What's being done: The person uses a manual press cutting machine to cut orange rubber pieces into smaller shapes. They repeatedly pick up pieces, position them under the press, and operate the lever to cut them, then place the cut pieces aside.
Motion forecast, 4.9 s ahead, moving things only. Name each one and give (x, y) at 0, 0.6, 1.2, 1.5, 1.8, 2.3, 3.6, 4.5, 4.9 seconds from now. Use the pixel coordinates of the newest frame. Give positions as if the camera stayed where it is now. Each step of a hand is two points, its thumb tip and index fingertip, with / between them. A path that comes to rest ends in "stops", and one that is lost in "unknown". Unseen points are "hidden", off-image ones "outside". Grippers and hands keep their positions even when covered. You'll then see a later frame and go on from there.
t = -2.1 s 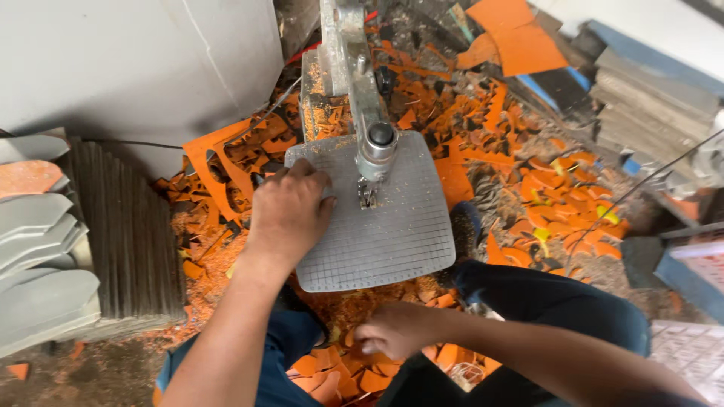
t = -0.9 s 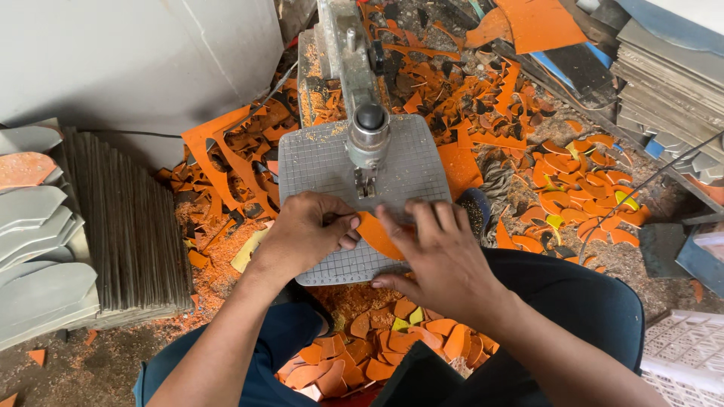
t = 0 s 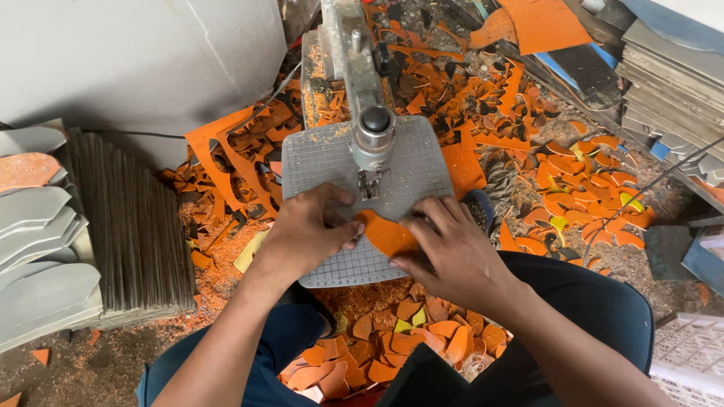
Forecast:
curved orange rubber piece: (388, 235) (383, 223) (384, 219) (383, 218) (382, 219) (379, 216) (373, 212) stops
left hand: (357, 227)/(350, 207) (355, 224)/(350, 207) (354, 217)/(352, 202) (353, 216)/(353, 203) (352, 215)/(354, 200) (351, 211)/(354, 197) (365, 238)/(350, 188) (365, 231)/(355, 178) (361, 227)/(356, 174)
right hand: (395, 264)/(405, 222) (397, 252)/(401, 213) (394, 247)/(400, 208) (393, 246)/(400, 207) (390, 245)/(400, 207) (383, 246)/(398, 209) (366, 246)/(392, 210) (357, 239)/(392, 210) (353, 238)/(389, 206)

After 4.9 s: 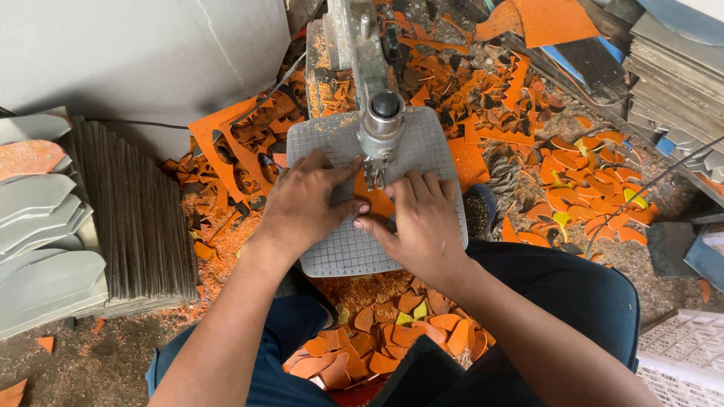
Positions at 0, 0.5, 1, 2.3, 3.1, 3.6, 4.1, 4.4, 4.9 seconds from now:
left hand: (364, 215)/(360, 162) (373, 229)/(352, 170) (382, 234)/(352, 166) (376, 226)/(357, 162) (372, 218)/(355, 161) stops
right hand: (356, 226)/(392, 195) (378, 232)/(403, 189) (396, 224)/(407, 183) (389, 213)/(407, 177) (645, 188)/(673, 152) (388, 217)/(394, 140) (385, 220)/(389, 167) (381, 218)/(388, 167) (379, 217)/(392, 168)

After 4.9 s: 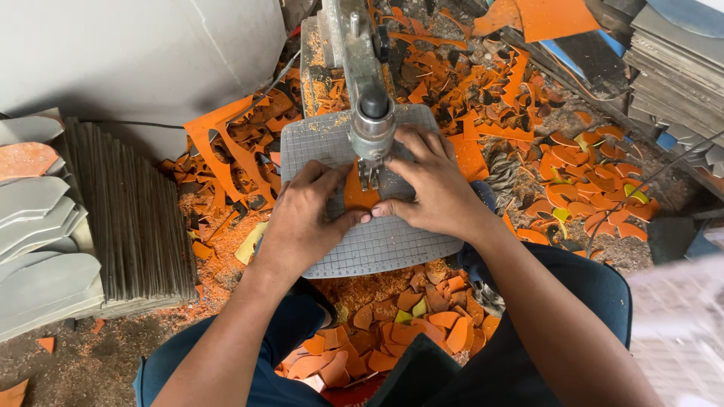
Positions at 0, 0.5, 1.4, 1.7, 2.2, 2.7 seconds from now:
left hand: (367, 224)/(349, 166) (362, 218)/(353, 164) (360, 210)/(352, 163) (360, 211)/(352, 165) (357, 207)/(351, 161) (354, 203)/(344, 162)
right hand: (375, 218)/(389, 169) (370, 215)/(381, 156) (374, 210)/(390, 159) (396, 190)/(392, 170) (392, 184)/(388, 169) (390, 185)/(388, 170)

